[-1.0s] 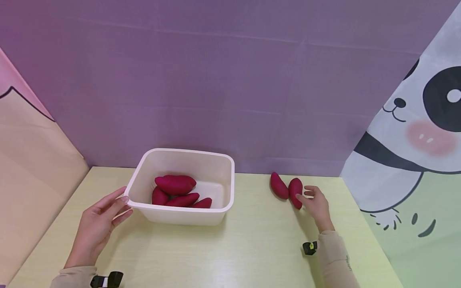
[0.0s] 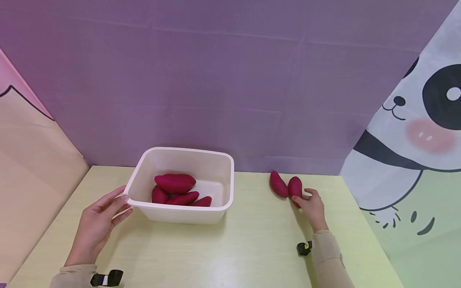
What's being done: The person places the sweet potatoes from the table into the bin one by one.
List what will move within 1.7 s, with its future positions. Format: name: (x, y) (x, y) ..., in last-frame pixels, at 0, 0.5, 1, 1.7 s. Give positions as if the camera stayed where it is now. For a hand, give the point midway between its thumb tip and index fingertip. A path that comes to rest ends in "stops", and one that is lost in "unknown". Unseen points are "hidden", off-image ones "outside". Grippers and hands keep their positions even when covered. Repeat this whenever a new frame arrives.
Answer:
plump purple-red sweet potato: (295, 191) (292, 186) (281, 175) (231, 144)
right hand: (291, 192) (290, 186) (282, 178) (233, 144)

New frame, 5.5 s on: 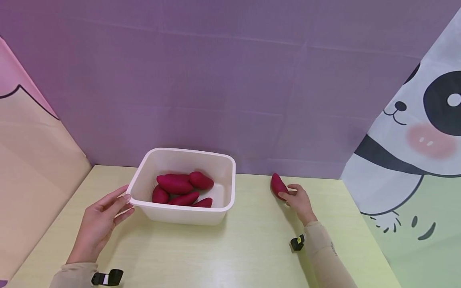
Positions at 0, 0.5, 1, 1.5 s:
curved purple-red sweet potato: (279, 187) (279, 187) (277, 182) (265, 165)
right hand: (276, 189) (276, 189) (275, 183) (264, 168)

